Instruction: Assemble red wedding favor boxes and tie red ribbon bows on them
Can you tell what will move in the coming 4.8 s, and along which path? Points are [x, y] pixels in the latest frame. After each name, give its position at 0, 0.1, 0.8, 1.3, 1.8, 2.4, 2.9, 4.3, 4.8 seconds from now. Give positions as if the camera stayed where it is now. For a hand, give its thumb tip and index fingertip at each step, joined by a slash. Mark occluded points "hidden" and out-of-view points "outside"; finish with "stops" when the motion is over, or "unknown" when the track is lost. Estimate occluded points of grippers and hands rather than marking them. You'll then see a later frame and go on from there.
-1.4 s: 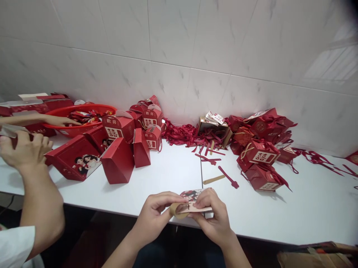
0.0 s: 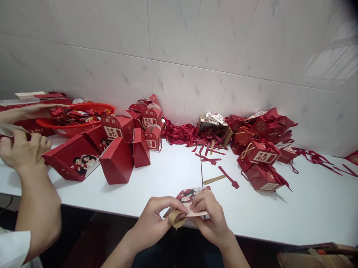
red favor box with couple card and gold loop: [189, 204] [189, 205] [188, 204] [190, 202] [210, 181] [257, 118] stops
plain red tapered favor box: [117, 161] [117, 161] [117, 161] [117, 161] [117, 161] [119, 155] [133, 166] hidden hidden
left hand: [185, 214]/[188, 214] [183, 218]/[187, 218] [180, 217]/[182, 206] [186, 206]/[185, 198] [170, 196]/[165, 178] [137, 163]/[96, 153] [130, 167]/[123, 166] unknown
right hand: [189, 214]/[195, 216] [190, 214]/[195, 217] [190, 208]/[197, 215] [192, 204]/[203, 211] [233, 169]/[230, 170] [211, 180]/[210, 171] [200, 190]/[198, 183] [219, 121]/[221, 120] [221, 119]/[222, 118]

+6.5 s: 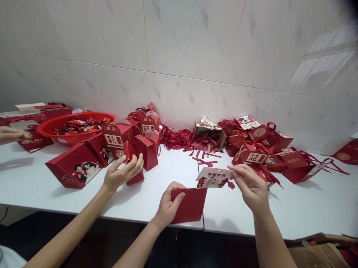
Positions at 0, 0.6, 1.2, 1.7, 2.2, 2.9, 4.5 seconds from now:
plain red tapered favor box: [188, 205] [187, 207] [189, 218] [188, 227] [189, 226] [189, 225] [177, 186]
white wedding couple card: [215, 179] [191, 203] [189, 203] [189, 208] [189, 206] [190, 206] [176, 186]
left hand: [183, 192]/[183, 191] [179, 193]/[180, 187] [186, 187]/[182, 193] [188, 189]/[182, 191] [188, 188]/[181, 185] [189, 188]/[183, 185] [174, 177]/[173, 182]
right hand: [232, 174]/[227, 167] [205, 191]/[200, 190] [196, 189]/[197, 188] [197, 190]/[196, 188] [197, 190]/[195, 187] [195, 189]/[196, 188] [213, 145]/[212, 146]

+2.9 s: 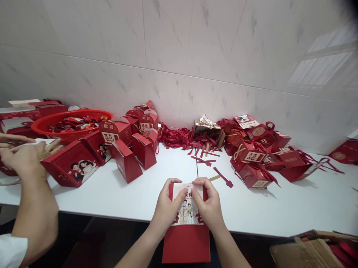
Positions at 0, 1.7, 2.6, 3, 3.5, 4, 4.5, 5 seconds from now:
plain red tapered favor box: [187, 223] [175, 185] [194, 201] [179, 194] [178, 199] [177, 199] [180, 202] [181, 200]
white wedding couple card: [188, 205] [174, 184] [196, 198] [179, 189] [179, 194] [178, 193] [179, 197] [181, 197]
red handle strap: hidden [209, 150] [197, 161] [215, 168] [184, 191] [182, 189] [184, 192] [190, 197]
left hand: [187, 187]/[182, 184] [172, 176]/[171, 180] [190, 205]/[192, 202] [175, 183]/[176, 182] [176, 187]/[177, 188] [177, 187]/[178, 187] [183, 192]/[179, 194] [181, 192]/[180, 193]
right hand: [193, 187]/[194, 187] [212, 144]/[211, 145] [203, 185]/[196, 191] [213, 180]/[210, 182] [186, 188]/[180, 191] [183, 187]/[180, 187] [186, 190]/[193, 166] [226, 206]/[216, 190]

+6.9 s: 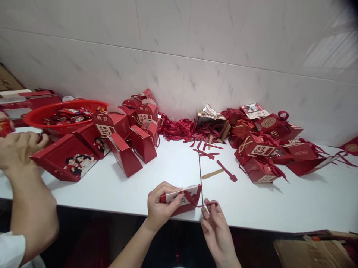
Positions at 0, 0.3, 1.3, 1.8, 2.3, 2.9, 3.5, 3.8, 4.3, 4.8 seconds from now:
plain red tapered favor box: [182, 201] [183, 201] [182, 205] [180, 205] [181, 205] [180, 207] [179, 209] [180, 208] [195, 188] [260, 106]
white wedding couple card: [182, 197] [183, 198] [182, 207] [180, 208] [179, 207] [178, 207] [178, 206] [178, 204] [197, 180] [256, 108]
red handle strap: [197, 204] [213, 200] [203, 204] [201, 204] [201, 206] [197, 217] [196, 214] [195, 210] [208, 169] hidden
left hand: [181, 194]/[181, 193] [183, 197]/[181, 196] [186, 207]/[186, 204] [186, 209]/[186, 206] [185, 208]/[183, 206] [185, 209]/[187, 201] [184, 205]/[186, 202] [183, 201]/[186, 198] [169, 183]/[166, 171] [134, 155]/[92, 148]
right hand: [213, 204]/[212, 203] [228, 203]/[237, 204] [191, 198]/[184, 197] [189, 201]/[181, 200] [192, 205]/[181, 202] [191, 213]/[181, 207] [192, 211]/[183, 202] [195, 205]/[184, 200] [210, 174]/[209, 177] [228, 151]/[231, 141]

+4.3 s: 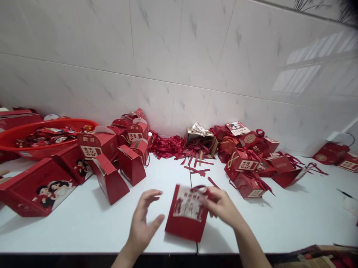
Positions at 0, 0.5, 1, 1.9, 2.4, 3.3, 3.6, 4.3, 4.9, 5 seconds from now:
plain red tapered favor box: [187, 214] [240, 128] hidden hidden hidden hidden hidden hidden hidden hidden
white wedding couple card: [189, 204] [237, 130] hidden hidden hidden hidden hidden hidden hidden hidden
plain red tapered favor box: [111, 179] [111, 179] [106, 187] [165, 204] [165, 206] [164, 209] [169, 212] [171, 218] stops
white wedding couple card: hidden hidden hidden hidden [198, 128] [180, 203] [174, 210] [172, 207] stops
left hand: [160, 210]/[157, 196] [123, 180]/[77, 175] [101, 186]/[95, 184] [156, 201]/[162, 198] unknown
right hand: [202, 195]/[201, 198] [217, 170]/[220, 159] [198, 191]/[196, 180] [188, 161]/[185, 168] [200, 129]/[203, 128] [191, 187]/[183, 197] [184, 198]/[183, 192] [176, 193]/[179, 189] stops

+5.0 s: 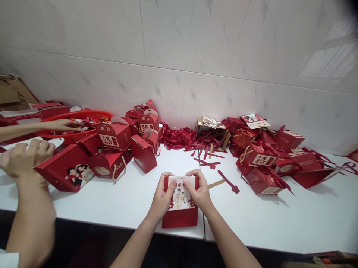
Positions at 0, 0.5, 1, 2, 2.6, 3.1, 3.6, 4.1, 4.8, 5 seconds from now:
plain red tapered favor box: [181, 203] [181, 200] [178, 192] [178, 188] [178, 198] [191, 212] [190, 218] [190, 222] [181, 197] [180, 198]
white wedding couple card: [181, 194] [182, 191] [179, 185] [178, 182] [178, 192] [191, 209] [191, 216] [190, 220] [182, 193] [181, 195]
red handle strap: hidden hidden hidden [201, 148] [197, 149] [199, 176] [201, 188] [194, 195] [194, 198] [189, 199]
left hand: [177, 179]/[173, 178] [177, 177]/[174, 177] [178, 173]/[175, 174] [176, 170]/[174, 176] [176, 178]/[175, 182] [187, 199]/[188, 199] [190, 203]/[192, 203] [188, 206]/[189, 207] [179, 183]/[179, 185] [179, 185]/[179, 187]
right hand: [186, 181]/[189, 178] [186, 178]/[189, 175] [183, 174]/[186, 172] [199, 142]/[201, 140] [199, 150]/[198, 150] [204, 182]/[198, 184] [200, 195]/[193, 197] [195, 191]/[188, 197] [196, 195]/[194, 195] [187, 191]/[184, 191]

